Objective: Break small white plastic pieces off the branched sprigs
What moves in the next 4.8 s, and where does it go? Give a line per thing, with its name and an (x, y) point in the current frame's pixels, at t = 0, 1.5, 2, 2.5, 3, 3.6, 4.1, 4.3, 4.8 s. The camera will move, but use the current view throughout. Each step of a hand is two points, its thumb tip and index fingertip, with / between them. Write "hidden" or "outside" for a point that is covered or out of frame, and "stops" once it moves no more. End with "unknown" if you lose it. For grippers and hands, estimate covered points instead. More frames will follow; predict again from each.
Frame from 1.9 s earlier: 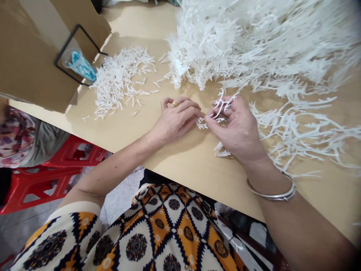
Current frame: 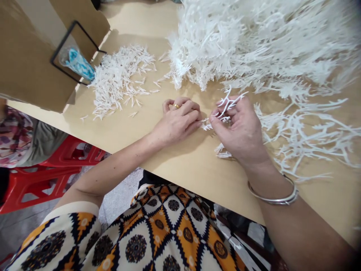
white branched plastic sprig: (271, 126) (272, 125) (272, 124) (268, 122) (280, 124) (275, 126) (282, 123) (290, 124) (288, 125)
left hand: (204, 122)/(197, 123) (205, 119)/(193, 120) (207, 128)/(198, 122) (202, 124)/(195, 124) (173, 98)/(167, 104) (203, 119)/(196, 117) (207, 124)/(191, 127) (193, 106)/(181, 113) (190, 102)/(180, 95)
right hand: (207, 116)/(217, 106) (207, 115)/(211, 106) (205, 115)/(212, 115) (202, 116)/(208, 117) (221, 106)/(233, 108) (205, 115)/(214, 116) (223, 104)/(232, 106) (229, 102)/(239, 103) (217, 110)/(223, 107)

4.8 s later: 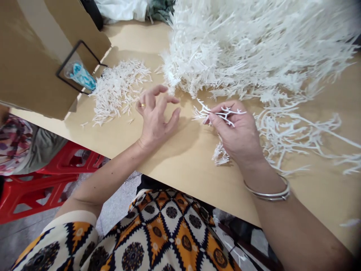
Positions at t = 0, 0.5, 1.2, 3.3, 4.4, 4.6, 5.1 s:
white branched plastic sprig: (267, 128) (255, 126) (273, 130) (285, 131) (282, 131) (279, 131) (276, 130)
left hand: (183, 109)/(174, 103) (197, 123)/(189, 122) unknown
right hand: (208, 116)/(212, 113) (197, 122)/(204, 121) (212, 114)/(221, 112) (215, 112)/(223, 110) (218, 110)/(223, 106) (211, 114)/(219, 110) (207, 115)/(214, 111)

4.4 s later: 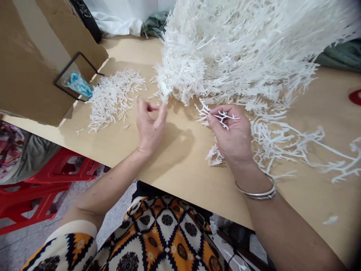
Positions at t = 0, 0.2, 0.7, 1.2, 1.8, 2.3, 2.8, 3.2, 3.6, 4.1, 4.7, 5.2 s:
white branched plastic sprig: (262, 135) (259, 136) (256, 135) (255, 133) (264, 136) (256, 138) (252, 136) (269, 136) (254, 131) (243, 124) (249, 126) (248, 126)
left hand: (164, 105)/(155, 112) (174, 112)/(164, 106) (195, 122)/(189, 129) (200, 129)/(190, 134) (205, 140)/(197, 144) (171, 109)/(154, 92) (198, 131)/(190, 135) (192, 124)/(184, 133) (192, 126)/(192, 118) (190, 119)/(189, 126) (190, 125)/(184, 131) (191, 126)/(181, 138)
right hand: (206, 117)/(211, 114) (200, 120)/(208, 117) (197, 122)/(203, 118) (195, 126)/(201, 119) (212, 112)/(224, 110) (203, 117)/(209, 106) (191, 128)/(193, 115) (222, 107)/(237, 104) (210, 121)/(219, 112) (226, 107)/(228, 100) (208, 129)/(197, 125) (202, 122)/(199, 125)

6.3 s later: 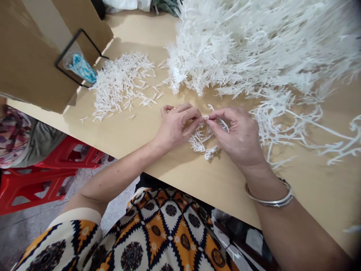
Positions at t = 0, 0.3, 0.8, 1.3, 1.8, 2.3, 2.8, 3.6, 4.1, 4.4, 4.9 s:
white branched plastic sprig: (267, 123) (268, 128) (284, 125) (272, 123) (264, 125) (268, 125) (272, 122) (268, 123) (278, 125) (280, 126) (276, 125)
left hand: (205, 117)/(197, 123) (208, 122)/(199, 129) (187, 98)/(181, 109) (207, 124)/(209, 115) (204, 119)/(203, 118) (206, 112)/(201, 113) (198, 103)/(191, 105) (212, 120)/(206, 120) (211, 117)/(204, 120) (179, 97)/(168, 83) (220, 139)/(206, 128)
right hand: (210, 121)/(209, 120) (214, 118)/(211, 119) (222, 115)/(222, 111) (211, 120)/(211, 115) (208, 124)/(206, 116) (208, 118)/(212, 115) (216, 117)/(214, 113) (208, 123)/(217, 116) (217, 112)/(230, 109) (234, 102)/(229, 103) (237, 101)/(227, 100)

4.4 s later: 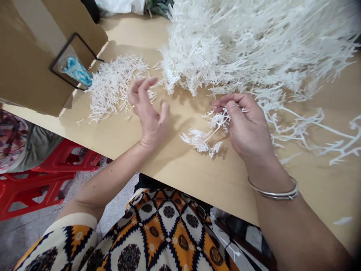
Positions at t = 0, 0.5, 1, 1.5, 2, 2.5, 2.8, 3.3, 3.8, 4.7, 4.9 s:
white branched plastic sprig: (270, 123) (265, 123) (269, 127) (272, 131) (261, 129) (251, 121) (249, 121) (244, 117) (245, 116) (265, 123) (260, 123)
left hand: (173, 98)/(162, 85) (214, 138)/(201, 127) (214, 128)/(203, 122) (228, 123)/(206, 124) (215, 110)/(212, 105) (219, 107)/(214, 106) (226, 107)/(214, 116) (220, 95)/(214, 110) (210, 98)/(209, 104) (224, 112)/(217, 112) (223, 106)/(213, 111)

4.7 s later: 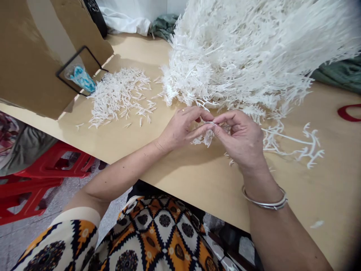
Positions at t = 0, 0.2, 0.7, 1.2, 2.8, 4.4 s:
left hand: (215, 125)/(210, 124) (215, 120)/(206, 123) (206, 107)/(199, 114) (157, 81)/(144, 76) unknown
right hand: (210, 125)/(215, 122) (204, 128)/(212, 120) (206, 123)/(207, 127) (203, 129)/(205, 126) (216, 120)/(225, 118) (203, 129)/(203, 130)

